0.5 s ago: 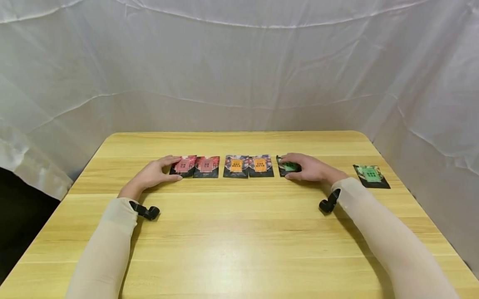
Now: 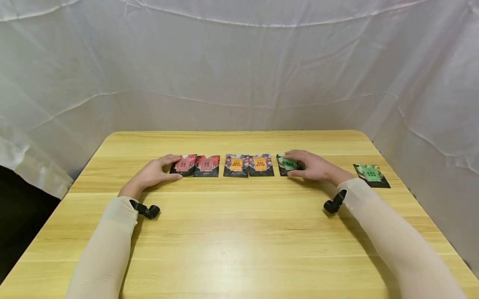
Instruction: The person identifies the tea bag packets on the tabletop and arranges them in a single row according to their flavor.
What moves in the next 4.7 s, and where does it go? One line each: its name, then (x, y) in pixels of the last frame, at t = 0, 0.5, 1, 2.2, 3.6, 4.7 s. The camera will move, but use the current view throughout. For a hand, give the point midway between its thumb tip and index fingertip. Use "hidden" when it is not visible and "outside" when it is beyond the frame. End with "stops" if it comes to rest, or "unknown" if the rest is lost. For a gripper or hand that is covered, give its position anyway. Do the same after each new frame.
green tea bag packet: (371, 175) (371, 175) hidden (370, 174) (353, 171) (319, 167)
right hand: (287, 165) (303, 165) (333, 165) (363, 172) (346, 170) (315, 166)

